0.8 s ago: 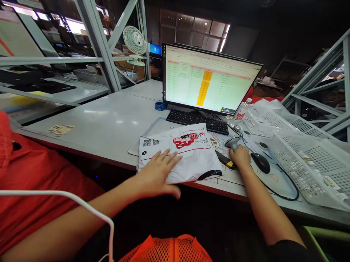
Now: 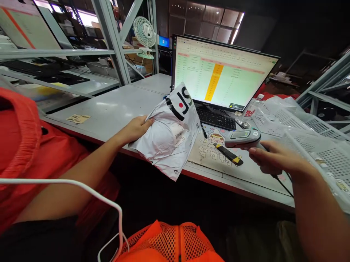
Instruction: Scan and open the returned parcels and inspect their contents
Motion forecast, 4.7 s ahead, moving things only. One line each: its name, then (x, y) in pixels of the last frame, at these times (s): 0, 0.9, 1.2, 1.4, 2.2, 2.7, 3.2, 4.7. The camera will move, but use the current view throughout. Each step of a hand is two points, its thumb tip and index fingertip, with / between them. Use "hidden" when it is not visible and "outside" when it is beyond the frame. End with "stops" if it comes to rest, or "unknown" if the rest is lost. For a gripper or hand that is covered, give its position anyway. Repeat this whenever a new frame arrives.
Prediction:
grey handheld barcode scanner: (247, 140) (236, 141) (237, 142) (238, 143) (240, 146) stops
yellow and black utility knife: (229, 154) (229, 154) (229, 154) (229, 154) (223, 151) (187, 132) (223, 149) (228, 156)
small white SF mailer bag: (170, 132) (162, 143) (162, 144) (161, 144) (163, 140) (159, 137) (152, 134) (163, 151)
left hand: (157, 120)/(153, 126) (145, 131)/(143, 130) (146, 132)/(143, 131) (146, 132)/(143, 131) (152, 159)/(165, 150) (133, 126)/(139, 120) (116, 122)/(123, 123) (163, 123)/(164, 120)
right hand: (247, 149)/(254, 153) (234, 146)/(240, 145) (226, 127)/(227, 123) (222, 128)/(221, 124) (227, 157)/(226, 150) (199, 137)/(187, 120) (225, 153)/(224, 146) (164, 157)/(163, 159)

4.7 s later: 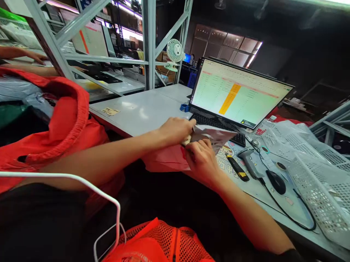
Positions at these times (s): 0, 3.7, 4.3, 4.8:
grey handheld barcode scanner: (249, 163) hidden hidden (247, 156)
white and cream inner pouch: hidden (181, 138) (167, 138) (170, 140)
left hand: (186, 126)/(186, 123) (196, 167)/(200, 150) (184, 162)/(186, 148) (211, 179)/(205, 157)
right hand: (185, 153)/(184, 155) (236, 154)/(232, 150) (228, 145)/(232, 140) (242, 161)/(247, 164)

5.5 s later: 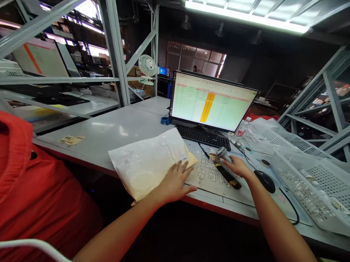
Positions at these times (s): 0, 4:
grey handheld barcode scanner: (224, 156) (235, 164)
left hand: (195, 189)/(192, 167) (153, 175)/(158, 165)
right hand: (221, 160)/(225, 162) (278, 193)/(275, 165)

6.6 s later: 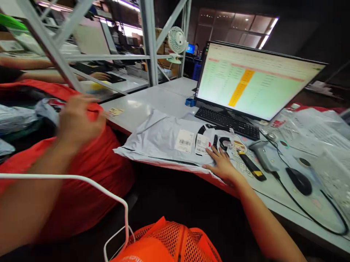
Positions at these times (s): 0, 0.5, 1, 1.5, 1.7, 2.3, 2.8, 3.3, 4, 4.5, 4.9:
grey handheld barcode scanner: (262, 154) (263, 152) (269, 142) (244, 147) (261, 144) (265, 158) stops
yellow and black utility knife: (251, 166) (251, 166) (251, 166) (251, 166) (251, 166) (251, 166) (251, 166) (246, 155) (299, 162) outside (314, 188)
large white SF mailer bag: (175, 144) (185, 144) (185, 144) (185, 144) (185, 144) (185, 144) (185, 144) (185, 144) (194, 130) (256, 245) (256, 195)
right hand: (203, 166)/(206, 149) (268, 158)/(278, 153) (262, 149)/(267, 155) (246, 157)/(245, 157) (258, 149)/(262, 149) (257, 134)/(258, 131) (242, 132)/(242, 129) (240, 151)/(240, 144) (278, 151)/(285, 137) (328, 158)/(329, 159) unknown

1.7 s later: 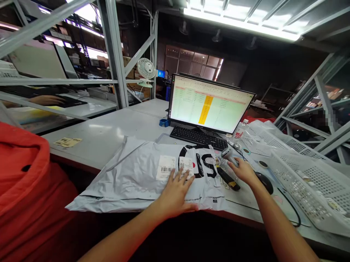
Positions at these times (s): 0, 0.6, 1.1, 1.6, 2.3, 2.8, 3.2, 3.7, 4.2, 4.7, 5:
grey handheld barcode scanner: (230, 156) (237, 170) stops
yellow and black utility knife: (227, 178) (227, 178) (227, 178) (221, 169) (255, 176) (306, 182) (270, 197) (221, 216) (263, 187) (211, 191) (211, 191)
large white SF mailer bag: (150, 177) (150, 177) (150, 177) (150, 177) (164, 161) outside (230, 214) (242, 238) (175, 196) (112, 216) (109, 247)
left hand: (199, 210)/(195, 178) (176, 203)/(179, 176) (177, 203)/(179, 177) (177, 213)/(181, 183) (159, 144)/(162, 138) outside/(169, 255) (171, 185)/(170, 179) (190, 188)/(176, 192) (122, 177)/(107, 190) outside outside
right hand: (229, 162)/(232, 160) (226, 148)/(226, 144) (214, 146)/(214, 144) (216, 165)/(215, 159) (239, 165)/(242, 151) (271, 163)/(272, 164) unknown

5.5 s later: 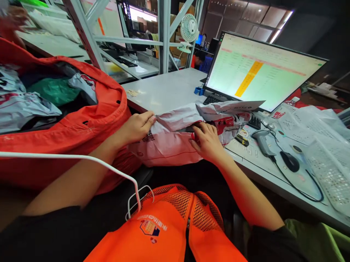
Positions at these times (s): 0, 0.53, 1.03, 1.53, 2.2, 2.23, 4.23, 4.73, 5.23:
large white SF mailer bag: (183, 135) (185, 133) (178, 125) (181, 147) (203, 160) (204, 160) outside hidden hidden
bunch of white and cream inner pouches: hidden hidden hidden hidden (206, 175) (206, 177) hidden hidden (193, 124)
left hand: (156, 119)/(152, 124) (178, 114)/(183, 107) (147, 88)/(147, 83) (182, 142)/(176, 131) (179, 174)/(188, 179) (179, 174)/(188, 177) unknown
right hand: (191, 139)/(190, 129) (193, 144)/(192, 143) (205, 157)/(210, 165) (201, 173)/(206, 180) (233, 164)/(250, 151) (234, 165)/(251, 152) outside unknown

